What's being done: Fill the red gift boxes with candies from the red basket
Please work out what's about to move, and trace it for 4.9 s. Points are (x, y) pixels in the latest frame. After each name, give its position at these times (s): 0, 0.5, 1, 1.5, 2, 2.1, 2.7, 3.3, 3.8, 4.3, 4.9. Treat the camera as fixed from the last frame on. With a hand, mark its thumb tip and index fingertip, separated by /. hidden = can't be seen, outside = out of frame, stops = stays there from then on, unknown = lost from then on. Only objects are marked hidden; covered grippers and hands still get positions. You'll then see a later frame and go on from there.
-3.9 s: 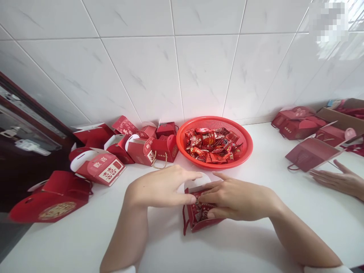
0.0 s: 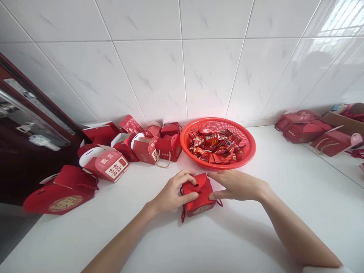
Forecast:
red gift box with cord handles, filled with candies: (198, 196) (199, 197) (199, 197) (198, 198) (199, 198) (199, 198) (200, 198) (196, 195) (206, 201) (214, 194) (219, 193)
left hand: (198, 195)/(195, 187) (185, 178)/(184, 181) (188, 188)/(187, 181) (189, 189)/(186, 181) (190, 189)/(186, 183) (190, 190)/(188, 186) (188, 192)/(189, 182) (170, 181)/(179, 169) (190, 205)/(201, 157) (211, 197)/(211, 152) (217, 195)/(215, 173)

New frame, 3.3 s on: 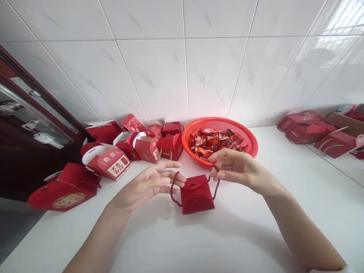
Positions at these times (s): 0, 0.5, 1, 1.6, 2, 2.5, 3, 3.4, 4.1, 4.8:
red gift box with cord handles, filled with candies: (197, 195) (208, 201) (216, 194) (221, 193) (216, 190) (215, 192) (211, 192) (212, 197) (215, 196) (207, 194)
left hand: (172, 180)/(181, 168) (192, 205)/(203, 157) (213, 197)/(214, 152) (219, 195)/(217, 173) (205, 191)/(211, 183) (223, 204)/(222, 188) (218, 203)/(214, 181) (215, 215)/(215, 180) (217, 210)/(216, 183) (212, 200)/(210, 182)
right hand: (216, 176)/(211, 164) (209, 186)/(204, 169) (214, 176)/(211, 163) (222, 167)/(222, 158) (215, 176)/(213, 165) (206, 178)/(203, 168) (215, 176)/(211, 170) (223, 183)/(215, 173) (232, 188)/(216, 174) (209, 179)/(203, 172)

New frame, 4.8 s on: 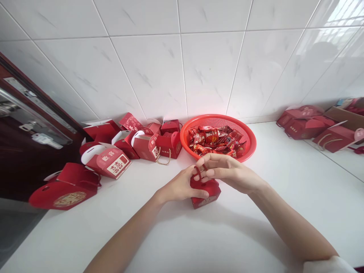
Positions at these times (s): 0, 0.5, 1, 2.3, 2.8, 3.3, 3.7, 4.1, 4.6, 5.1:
left hand: (211, 196)/(209, 178) (210, 190)/(206, 179) (209, 192)/(205, 179) (191, 179)/(182, 184) (200, 206)/(193, 186) (199, 207)/(193, 185) (198, 204)/(192, 185) (186, 188)/(184, 178) (184, 184)/(187, 176) (186, 174)/(186, 173)
right hand: (206, 175)/(201, 168) (205, 175)/(200, 168) (204, 175)/(200, 169) (214, 186)/(213, 177) (214, 187)/(214, 178) stops

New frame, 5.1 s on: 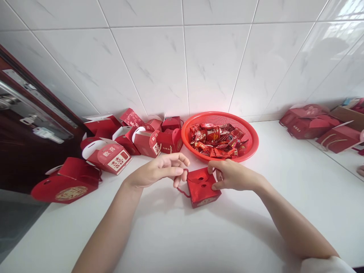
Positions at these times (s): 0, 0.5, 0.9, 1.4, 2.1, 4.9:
red gift box with cord handles, filled with candies: (204, 188) (205, 191) (210, 192) (231, 184) (306, 140) (304, 142)
left hand: (186, 171)/(187, 170) (195, 186)/(207, 165) (209, 215)/(216, 158) (206, 206)/(211, 201) (221, 202)/(219, 202) unknown
right hand: (215, 187)/(214, 177) (208, 177)/(206, 171) (205, 181)/(207, 176) (256, 160)/(255, 152) (327, 125)/(328, 123) unknown

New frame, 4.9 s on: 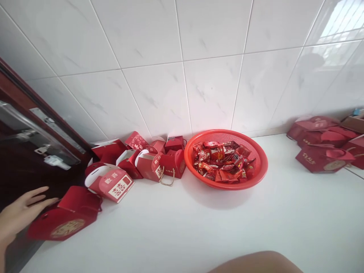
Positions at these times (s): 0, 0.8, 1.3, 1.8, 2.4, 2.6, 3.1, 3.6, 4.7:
empty red gift box with round gold emblem: (68, 215) (131, 220) (175, 224) (196, 221) (195, 221) (195, 220) (197, 218) stops

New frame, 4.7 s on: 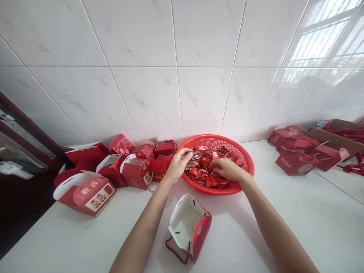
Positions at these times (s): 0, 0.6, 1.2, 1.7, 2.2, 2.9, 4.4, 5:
bunch of red patterned wrapped candies: hidden hidden (206, 170) (211, 163) (207, 157) (202, 159) (204, 153) (204, 154)
left hand: (196, 152)/(192, 153) (195, 157)/(193, 157) (200, 175)/(203, 169) (199, 178)/(202, 175) (201, 161)/(201, 163) (201, 152)/(201, 152) (207, 158)/(204, 154) (205, 156)/(203, 153)
right hand: (215, 168)/(210, 169) (218, 171)/(210, 171) (217, 172)/(211, 172) (217, 163)/(216, 165) (214, 156)/(216, 157) (211, 155)/(214, 157) stops

